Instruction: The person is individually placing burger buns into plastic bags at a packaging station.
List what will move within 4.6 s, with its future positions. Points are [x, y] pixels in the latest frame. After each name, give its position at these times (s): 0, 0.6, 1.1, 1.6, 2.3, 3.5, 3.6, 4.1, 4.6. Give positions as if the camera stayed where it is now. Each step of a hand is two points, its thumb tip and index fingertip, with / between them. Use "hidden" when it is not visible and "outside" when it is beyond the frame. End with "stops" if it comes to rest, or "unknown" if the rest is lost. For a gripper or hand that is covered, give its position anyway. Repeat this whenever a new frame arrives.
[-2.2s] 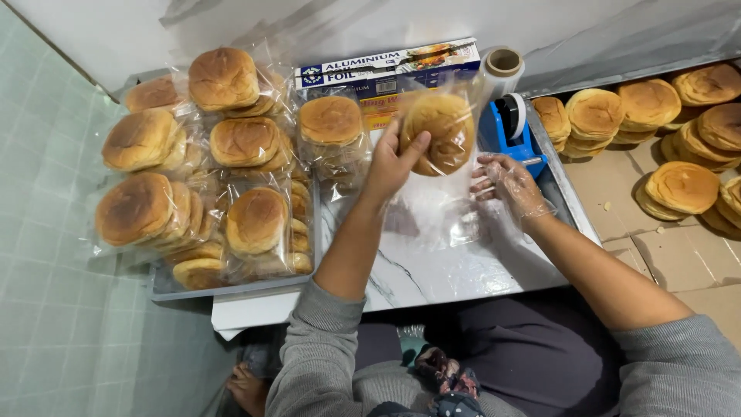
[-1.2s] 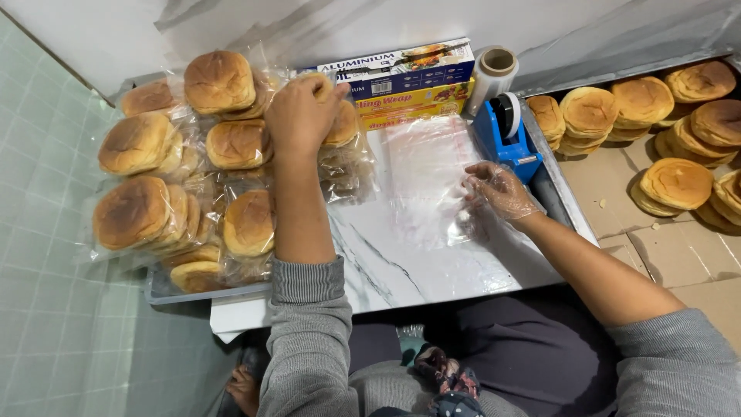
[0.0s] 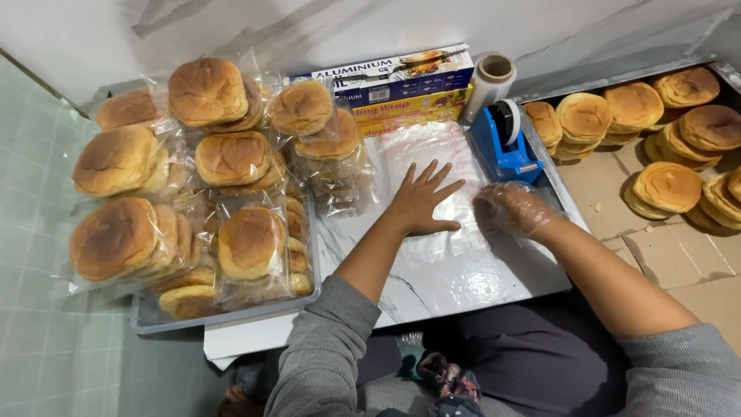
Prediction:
clear plastic bag: hidden hidden [449, 191] [441, 195] [445, 195] [462, 180] stops
left hand: [464, 230]/[465, 180] [460, 214]/[466, 187] [452, 189]/[460, 185] [461, 211]/[462, 182] [447, 189]/[459, 182] [451, 179]/[446, 175] [452, 179]/[446, 181] [451, 183]/[446, 179] [455, 186]/[448, 173]
right hand: [483, 220]/[477, 200] [481, 202]/[491, 197] [496, 174]/[497, 176] [484, 205]/[496, 208] [478, 232]/[495, 234] [492, 173]/[497, 174] [492, 180]/[492, 172] [500, 180]/[499, 172] [509, 172]/[500, 174]

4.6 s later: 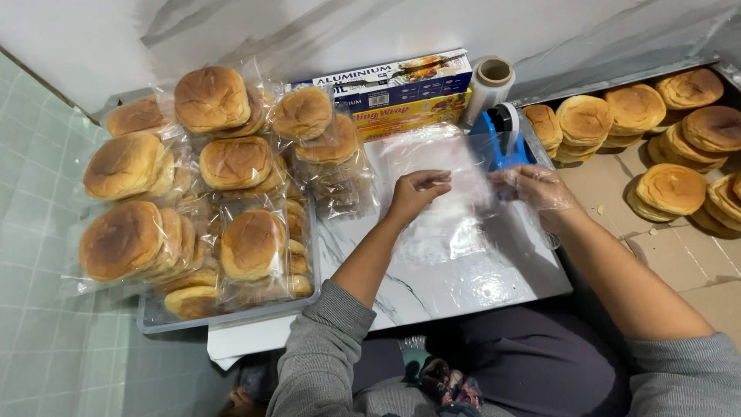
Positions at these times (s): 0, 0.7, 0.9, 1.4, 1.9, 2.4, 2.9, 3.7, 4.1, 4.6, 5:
clear plastic bag: [465, 183] [466, 179] [465, 178] [477, 195] [478, 205] [479, 204] [472, 180] [473, 199] [480, 210] [472, 196] [460, 173]
left hand: [455, 188]/[449, 175] [447, 181]/[439, 164] [443, 178]/[437, 161] [454, 194]/[450, 174] [461, 211]/[464, 167] [441, 169]/[462, 171] [422, 165]/[446, 149] [442, 173]/[436, 141] [460, 189]/[467, 171] [446, 177]/[459, 165] [418, 163]/[427, 149]
right hand: [508, 173]/[500, 175] [522, 170]/[494, 167] [510, 187]/[491, 169] [507, 210]/[467, 186] [482, 214]/[463, 181] [472, 222]/[458, 195] [505, 201]/[492, 134] [487, 189]/[459, 165] [469, 203]/[450, 171] [480, 188]/[467, 155] [636, 146]/[630, 124]

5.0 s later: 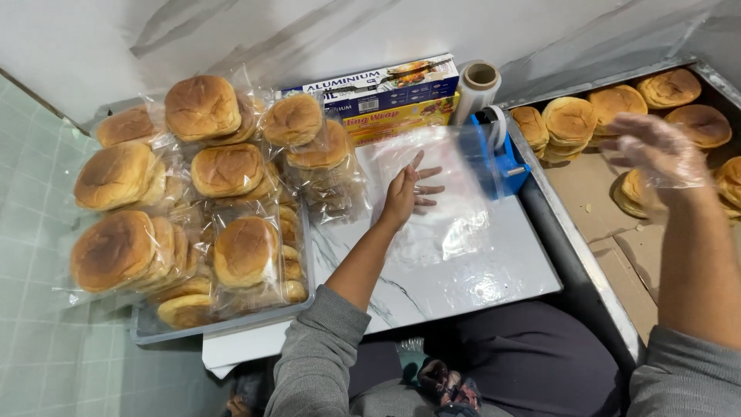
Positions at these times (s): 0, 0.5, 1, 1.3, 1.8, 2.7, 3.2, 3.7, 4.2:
burger bun: [643, 188] [649, 182] [641, 179] [637, 146] [513, 141] [459, 184] [452, 191] [443, 183] [423, 169]
clear plastic bag: [452, 174] [446, 165] [444, 165] [444, 163] [443, 173] [462, 190] [465, 196] [460, 184] [442, 160]
left hand: [410, 165]/[419, 151] [397, 163]/[409, 147] [398, 164]/[412, 149] [396, 162]/[412, 148] [398, 161]/[413, 151] [448, 200]/[437, 167] [452, 205]/[445, 178] [441, 193]/[433, 170] [425, 177]/[415, 162]
right hand: [620, 143]/[614, 123] [640, 184]/[697, 190] [626, 181]/[671, 177] [626, 143]/[660, 131] [517, 149]/[521, 118] [452, 190]/[457, 169] [463, 190]/[466, 182] [473, 174]/[473, 163] [498, 156]/[506, 158]

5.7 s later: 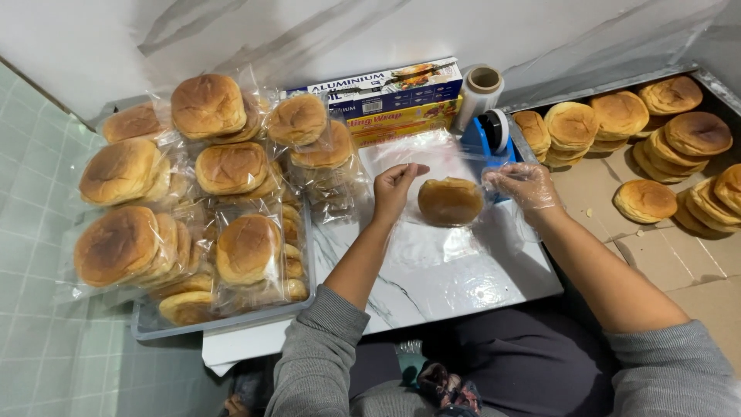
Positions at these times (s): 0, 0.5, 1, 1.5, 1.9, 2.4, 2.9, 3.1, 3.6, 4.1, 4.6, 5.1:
burger bun: [449, 202] [446, 185] [446, 187] [447, 194] [440, 190] [446, 182] [450, 210] [450, 211] [450, 208] [408, 114] [286, 83] [295, 103]
clear plastic bag: [449, 192] [449, 182] [449, 182] [447, 194] [440, 190] [447, 187] [452, 211] [452, 212] [452, 210] [408, 107] [286, 83] [296, 103]
left hand: [417, 162]/[424, 164] [406, 160]/[417, 173] [418, 166]/[413, 183] [422, 189]/[417, 200] [424, 186]/[416, 197] [450, 197]/[439, 170] [458, 215]/[456, 189] [452, 212]/[452, 185] [452, 206]/[448, 181] [397, 110]/[381, 85] [287, 73]/[228, 36] [289, 92]/[293, 92]
right hand: [482, 176]/[491, 171] [495, 168]/[497, 178] [486, 177]/[489, 189] [486, 194]/[500, 187] [457, 209]/[447, 179] [457, 192]/[457, 180] [472, 184]/[478, 168] [489, 173]/[488, 171] [515, 146]/[515, 155] [513, 151]/[510, 157] [509, 155]/[508, 170] [507, 156]/[504, 171]

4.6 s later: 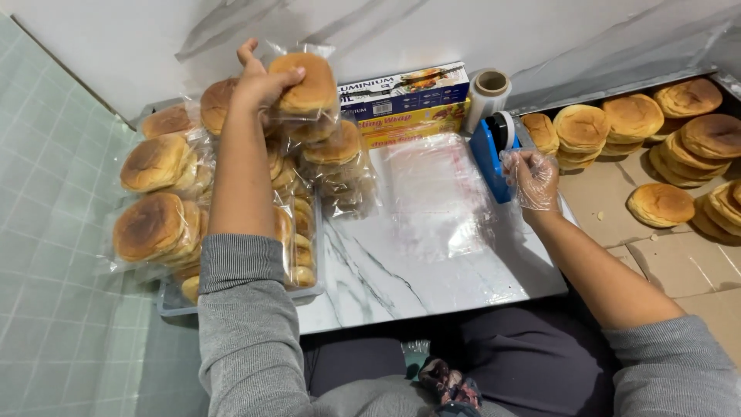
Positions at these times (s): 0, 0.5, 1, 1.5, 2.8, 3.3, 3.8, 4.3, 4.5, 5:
burger bun: [302, 85] [310, 103] [304, 107] stops
clear plastic bag: [302, 85] [312, 103] [304, 107] stops
clear plastic bag: hidden hidden hidden [443, 192] [454, 168] [458, 174] [471, 166] [476, 185] [470, 184] [470, 187]
left hand: [303, 76]/[253, 43] [305, 93]/[309, 93] [453, 141]/[468, 128] [466, 217]/[460, 179] [434, 169]/[410, 149] [409, 161]/[412, 158] [426, 169]/[421, 140] [452, 177]/[452, 183] [448, 178]/[443, 189] [454, 181]/[442, 186]
right hand: [515, 153]/[514, 168] [512, 154]/[509, 169] [515, 154]/[515, 150] [526, 146]/[530, 144] [493, 166]/[499, 154] [518, 193]/[515, 177] [521, 161]/[529, 142] [510, 176]/[512, 175] [505, 177]/[506, 177] [496, 181]/[494, 180]

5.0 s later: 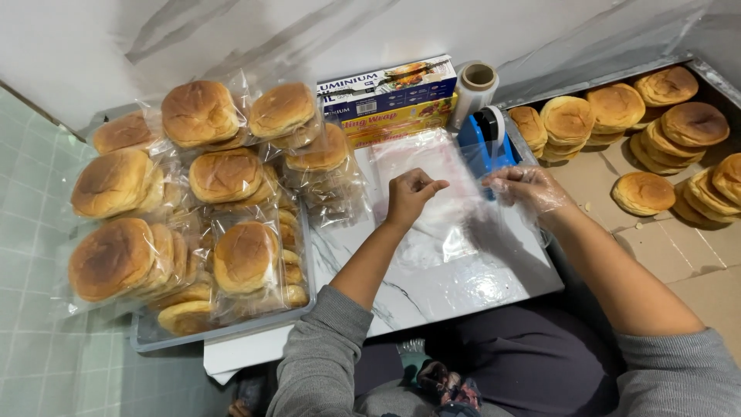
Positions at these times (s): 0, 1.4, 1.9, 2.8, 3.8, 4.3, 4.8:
clear plastic bag: [463, 188] [455, 183] [458, 175] [475, 170] [481, 183] [482, 186] [482, 180]
left hand: [446, 181]/[434, 186] [433, 170]/[420, 183] [437, 174]/[428, 162] [429, 165]/[443, 154] [437, 171]/[462, 169] [434, 169]/[457, 159] [439, 174]/[460, 168]
right hand: [493, 182]/[489, 181] [490, 173]/[494, 182] [501, 172]/[505, 167] [523, 173]/[497, 135] [494, 175]/[474, 144] [505, 193]/[479, 137] [520, 183]/[471, 148]

